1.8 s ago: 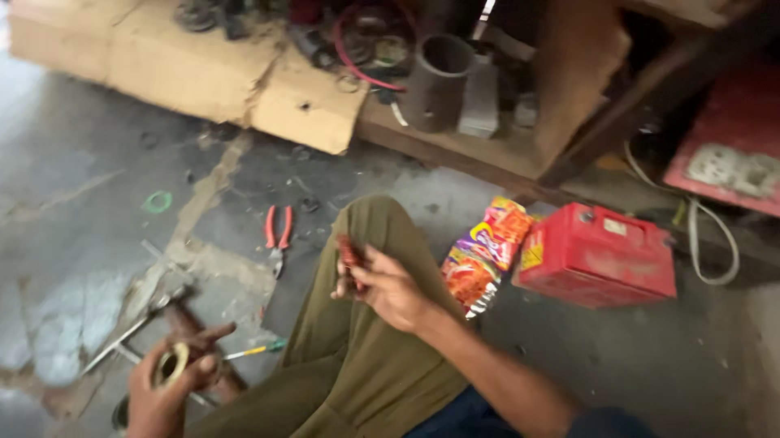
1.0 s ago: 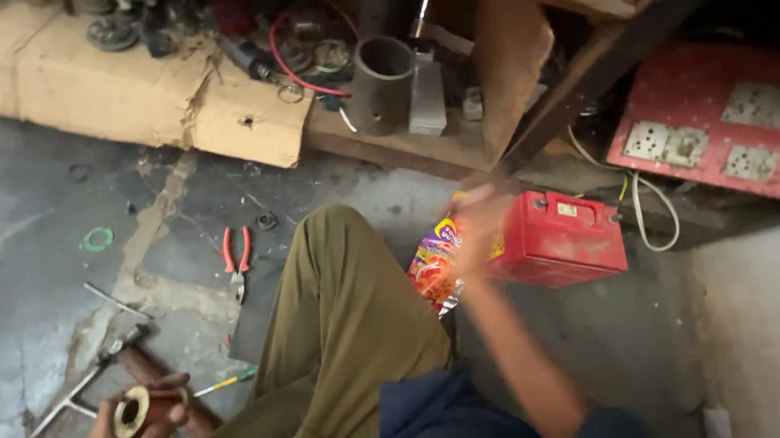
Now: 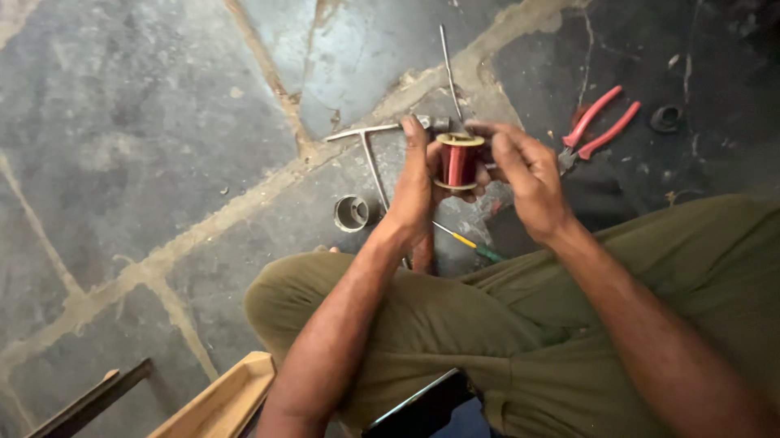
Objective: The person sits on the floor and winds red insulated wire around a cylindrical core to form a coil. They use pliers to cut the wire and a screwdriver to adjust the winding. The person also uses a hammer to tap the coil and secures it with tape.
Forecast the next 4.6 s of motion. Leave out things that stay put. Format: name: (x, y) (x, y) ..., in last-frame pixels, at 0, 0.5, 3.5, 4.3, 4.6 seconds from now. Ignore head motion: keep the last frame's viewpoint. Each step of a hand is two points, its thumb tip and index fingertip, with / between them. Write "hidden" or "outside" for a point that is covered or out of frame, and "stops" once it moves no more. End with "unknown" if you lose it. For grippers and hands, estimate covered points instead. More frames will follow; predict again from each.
spool wound with red copper wire: (458, 163) (461, 151) (397, 140) (383, 135) (410, 144)
green and yellow screwdriver: (470, 245) (470, 245) (472, 157) (449, 185) (466, 194)
left hand: (401, 127)/(479, 149) (469, 163)/(474, 137) (391, 114)/(396, 113) (342, 103)/(387, 95) (394, 111)/(423, 111)
right hand: (502, 141)/(473, 134) (486, 137)/(467, 118) (467, 174)/(473, 149) (456, 205)/(444, 173) (467, 207)/(450, 178)

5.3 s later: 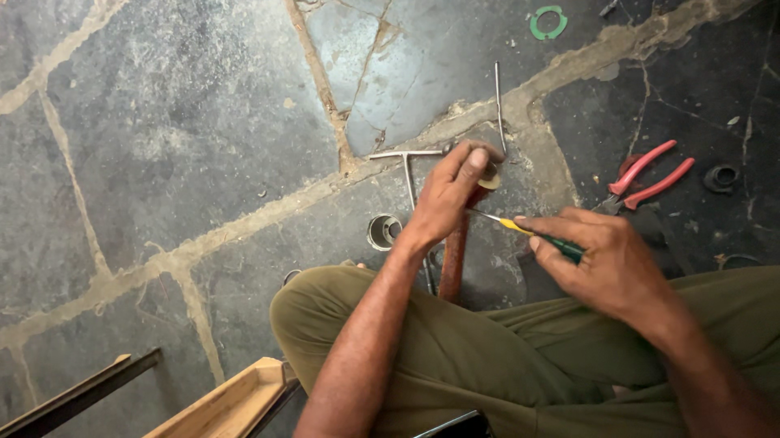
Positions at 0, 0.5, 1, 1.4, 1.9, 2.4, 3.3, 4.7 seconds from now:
spool wound with red copper wire: (483, 186) (459, 170) (460, 170) (465, 168) (446, 166) (459, 176) (450, 162) (461, 174)
green and yellow screwdriver: (531, 232) (503, 223) (509, 222) (550, 166) (516, 212) (515, 224) (500, 199) (520, 252)
left hand: (480, 155)/(497, 162) (428, 137)/(467, 140) (427, 135)/(467, 142) (436, 136)/(467, 138) (417, 131)/(451, 134) (436, 137)/(469, 147) (418, 138)/(453, 141) (451, 153)/(470, 140)
right hand: (534, 241)/(525, 217) (515, 249)/(504, 217) (517, 242)/(509, 213) (551, 184)/(553, 171) (520, 226)/(510, 196) (523, 236)/(510, 211) (505, 222)/(505, 186) (584, 208)/(588, 166)

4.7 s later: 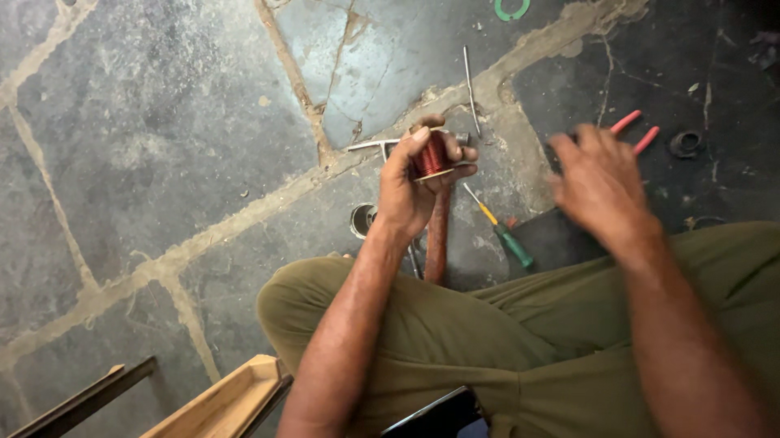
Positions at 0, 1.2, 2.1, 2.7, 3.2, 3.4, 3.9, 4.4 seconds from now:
spool wound with red copper wire: (431, 155) (419, 150) (410, 141) (411, 142) (420, 140) (404, 128) (377, 125) (338, 126)
red-handled pliers: (628, 134) (529, 172) (469, 173) (489, 183) (507, 182) (495, 202) (573, 156) (631, 145)
left hand: (419, 133)/(438, 120) (427, 130)/(423, 113) (429, 130)/(409, 118) (436, 141)/(410, 108) (408, 126)/(425, 122) (386, 125)/(396, 113) (345, 126)/(354, 113) (314, 124)/(318, 114)
right hand: (555, 181)/(556, 139) (543, 142)/(525, 153) (494, 164)/(485, 133) (512, 177)/(496, 157) (537, 175)/(519, 151) (518, 201)/(495, 180) (589, 152)/(577, 126) (623, 157)/(625, 152)

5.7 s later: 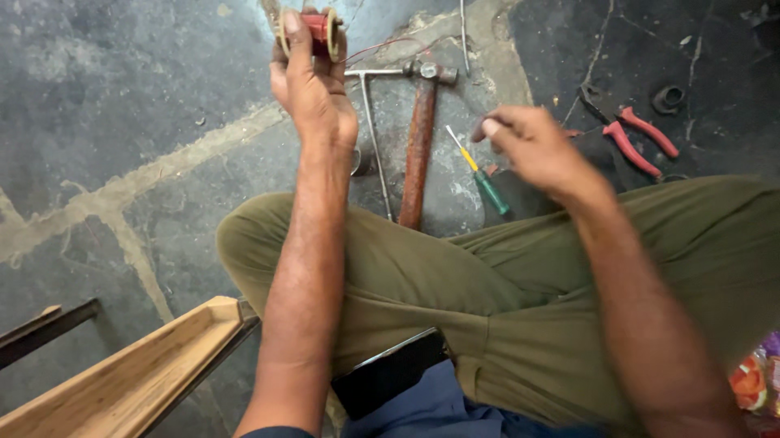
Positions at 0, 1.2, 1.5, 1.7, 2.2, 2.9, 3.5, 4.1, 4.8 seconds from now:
spool wound with red copper wire: (312, 34) (454, 94) (391, 63) (398, 69) (458, 99) (486, 97) (452, 79) (502, 125) (443, 82)
loose loops of copper wire: (396, 46) (515, 114) (453, 127) (460, 138) (585, 84) (559, 81) (530, 122) (582, 97) (509, 133)
left hand: (287, 23)/(297, 21) (461, 79)/(457, 69) (396, 40)/(391, 36) (399, 42)/(397, 39) (456, 77)/(459, 75) (479, 89)/(477, 65) (455, 63)/(445, 44) (513, 124)/(511, 96) (481, 93)/(460, 49)
right hand: (485, 132)/(478, 137) (653, 39)/(684, 41) (477, 161)/(500, 155) (474, 175)/(493, 163) (643, 58)/(610, 87) (540, 70)/(554, 81) (526, 105)/(525, 135) (638, 59)/(600, 94) (515, 86)/(506, 120)

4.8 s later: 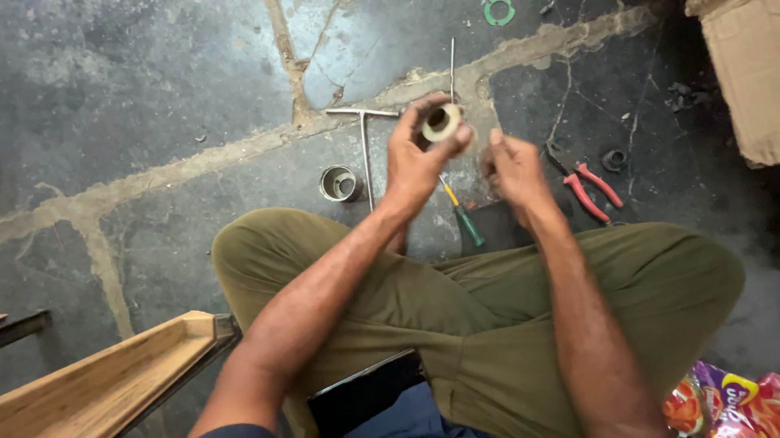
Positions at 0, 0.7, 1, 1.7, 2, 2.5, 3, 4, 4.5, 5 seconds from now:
spool wound with red copper wire: (441, 124) (452, 123) (508, 172) (494, 184) (465, 143) (481, 143) (507, 171) (459, 145) (475, 156) (498, 159)
loose loops of copper wire: (490, 173) (481, 174) (541, 143) (538, 146) (572, 134) (571, 132) (569, 131) (571, 134) (565, 137) (560, 140)
left hand: (472, 135)/(457, 100) (452, 111)/(454, 89) (507, 195)/(513, 146) (500, 207)/(488, 161) (483, 165)/(465, 127) (464, 152)/(482, 118) (505, 199)/(509, 159) (462, 160)/(458, 134) (459, 148)/(468, 131) (509, 190)/(490, 145)
right hand: (496, 134)/(487, 162) (491, 142)/(487, 169) (570, 120)/(550, 135) (578, 120)/(550, 139) (612, 110)/(580, 129) (476, 167)/(498, 157) (605, 110)/(572, 129) (618, 120)/(574, 134) (475, 180)/(496, 172) (597, 120)/(566, 140)

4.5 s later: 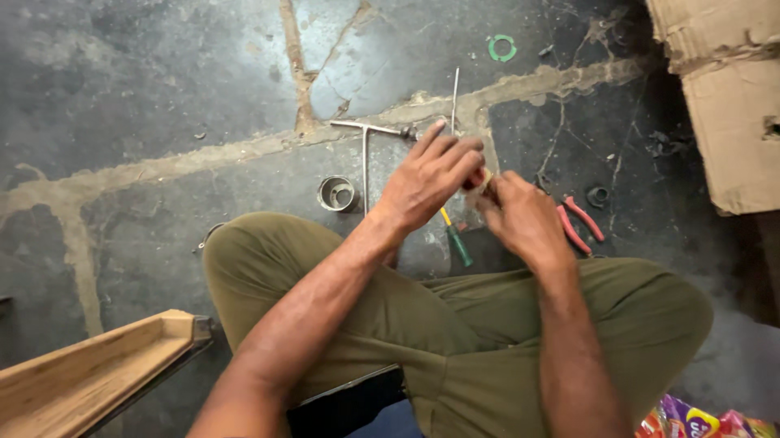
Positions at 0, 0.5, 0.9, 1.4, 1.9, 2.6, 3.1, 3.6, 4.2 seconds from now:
spool wound with red copper wire: (475, 180) (496, 185) (491, 189) (480, 182) (479, 211) (447, 177) (448, 190) (449, 203) (461, 213)
loose loops of copper wire: (559, 171) (554, 173) (543, 180) (531, 179) (628, 187) (602, 175) (515, 174) (564, 162) (546, 179)
left hand: (460, 171)/(471, 156) (504, 215)/(489, 171) (498, 214)/(496, 166) (491, 206)/(476, 181) (468, 224)/(482, 196) (436, 182)/(439, 161) (484, 207)/(509, 137) (432, 209)/(455, 186) (450, 224)/(469, 205)
right hand: (472, 203)/(492, 197) (590, 158)/(560, 174) (587, 158)/(552, 171) (573, 160)/(540, 173) (693, 169)/(648, 177) (641, 149)/(604, 165) (515, 187)/(501, 171) (551, 164)/(547, 166) (509, 177)/(542, 161)

